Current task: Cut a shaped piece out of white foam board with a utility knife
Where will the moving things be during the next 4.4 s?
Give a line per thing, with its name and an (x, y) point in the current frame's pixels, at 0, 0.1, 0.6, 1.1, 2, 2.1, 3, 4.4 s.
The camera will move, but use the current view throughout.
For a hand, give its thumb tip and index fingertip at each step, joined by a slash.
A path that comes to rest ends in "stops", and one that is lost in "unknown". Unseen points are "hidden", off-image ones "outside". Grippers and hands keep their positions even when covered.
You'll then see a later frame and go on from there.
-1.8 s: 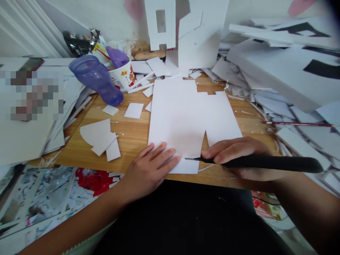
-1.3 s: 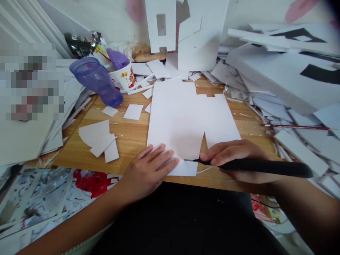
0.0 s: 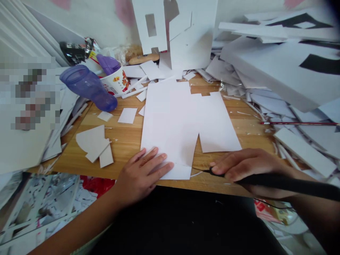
large notched white foam board: (177, 126) (177, 126) (177, 126) (176, 128) (171, 127) (165, 121) (167, 123) (165, 121)
black utility knife: (268, 181) (280, 177) (284, 195) (269, 185) (315, 182) (337, 185) (290, 180) (261, 148)
left hand: (158, 176)/(170, 165) (158, 176)/(171, 166) (166, 187)/(172, 166) (152, 167)/(153, 150) (145, 131)/(147, 127) (149, 132)/(148, 126) (192, 162)/(200, 147) (193, 177)/(199, 146)
right hand: (245, 188)/(230, 182) (256, 182)/(240, 176) (251, 187)/(258, 175) (243, 175)/(250, 163) (311, 187)/(312, 165) (330, 188)/(328, 165) (254, 166)/(257, 151) (228, 147)/(221, 135)

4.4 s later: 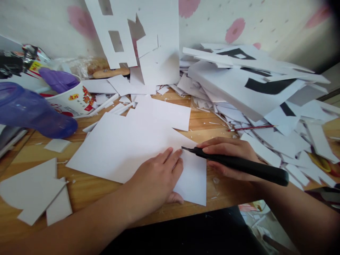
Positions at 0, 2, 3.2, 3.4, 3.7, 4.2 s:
large notched white foam board: (142, 142) (142, 142) (148, 156) stops
black utility knife: (236, 163) (319, 210) (263, 154) (253, 175) (237, 174) (233, 170)
left hand: (182, 201)/(183, 163) (180, 202)/(178, 164) (90, 220)/(97, 201) (147, 194)/(157, 179) (179, 168)/(185, 150) (179, 169)/(185, 150)
right hand: (210, 164)/(202, 154) (293, 200)/(287, 183) (248, 145)/(247, 142) (227, 162)/(229, 152) (213, 161)/(216, 151) (211, 159)/(212, 148)

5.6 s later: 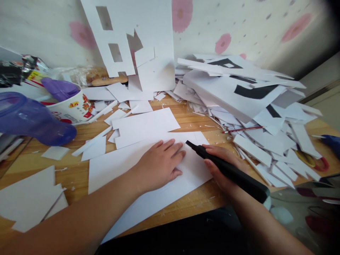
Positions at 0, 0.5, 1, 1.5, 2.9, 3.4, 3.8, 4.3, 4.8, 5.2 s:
large notched white foam board: (146, 159) (146, 159) (146, 159) (146, 159) (146, 159) (146, 159) (146, 159) (146, 159) (146, 159) (151, 165)
black utility knife: (227, 169) (223, 176) (229, 182) (238, 195) outside outside outside (246, 165) (257, 163) (257, 163)
left hand: (180, 172)/(184, 154) (182, 173)/(183, 152) (182, 172)/(183, 148) (183, 172)/(184, 148) (184, 167)/(186, 148) (184, 167)/(186, 148) (181, 153)/(183, 137) (189, 138)/(187, 130) (193, 140)/(190, 133) (181, 161)/(183, 146)
right hand: (206, 161)/(207, 151) (203, 165)/(202, 156) (207, 172)/(207, 162) (214, 182)/(214, 169) (241, 228)/(244, 218) (241, 234)/(249, 224) (274, 213)/(289, 204) (238, 158)/(223, 154) (207, 167)/(209, 145) (209, 160)/(206, 145)

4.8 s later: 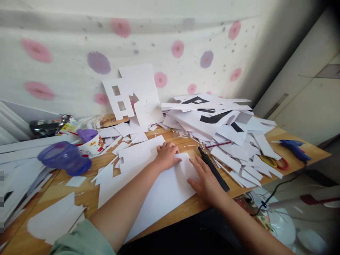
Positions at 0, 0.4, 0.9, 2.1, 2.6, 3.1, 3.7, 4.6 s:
large notched white foam board: (146, 177) (148, 183) (149, 186) (111, 126) (111, 130) (87, 121) (113, 134) (105, 134)
left hand: (180, 158)/(178, 153) (170, 174)/(170, 163) (101, 205)/(99, 194) (114, 156)/(115, 143) (118, 159)/(119, 146) (106, 157)/(96, 140) (123, 156)/(120, 142) (133, 159)/(132, 147)
right hand: (191, 178)/(189, 160) (191, 172)/(189, 161) (190, 165)/(189, 159) (157, 146)/(160, 146) (157, 147)/(158, 151) (165, 135)/(169, 130) (151, 157)/(150, 141) (157, 147)/(156, 146)

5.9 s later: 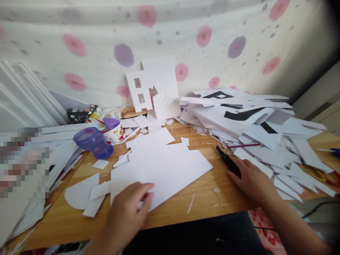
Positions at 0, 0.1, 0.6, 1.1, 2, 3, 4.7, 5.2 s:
black utility knife: (232, 166) (232, 164) (236, 152) (202, 157) (201, 157) (204, 168) (242, 167) (206, 161)
left hand: (150, 195)/(153, 189) (180, 205)/(186, 191) (197, 201)/(194, 182) (194, 199)/(194, 183) (192, 194)/(193, 181) (201, 207)/(194, 183) (191, 197)/(193, 185) (114, 197)/(114, 186)
right hand: (231, 169)/(231, 156) (231, 167)/(228, 154) (221, 153)/(221, 141) (191, 160)/(190, 150) (192, 160)/(189, 151) (197, 169)/(190, 158) (229, 168)/(223, 153) (195, 151)/(192, 148)

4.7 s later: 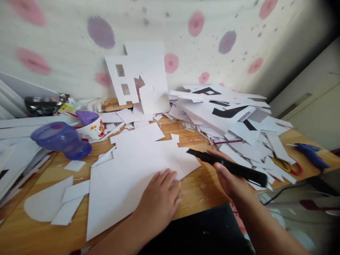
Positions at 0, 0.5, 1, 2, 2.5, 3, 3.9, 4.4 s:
large notched white foam board: (137, 169) (139, 166) (153, 176) (148, 167) stops
black utility knife: (228, 166) (192, 159) (217, 208) (221, 206) (219, 203) (217, 202) stops
left hand: (178, 196)/(180, 183) (91, 204)/(92, 191) (111, 158)/(113, 151) (169, 231)/(177, 198) (163, 219)/(176, 198) (163, 209)/(183, 196) (167, 221)/(179, 197) (168, 221)/(178, 196)
right hand: (215, 165)/(210, 151) (184, 149)/(180, 146) (202, 193)/(198, 178) (198, 198)/(193, 183) (195, 196)/(191, 182) stops

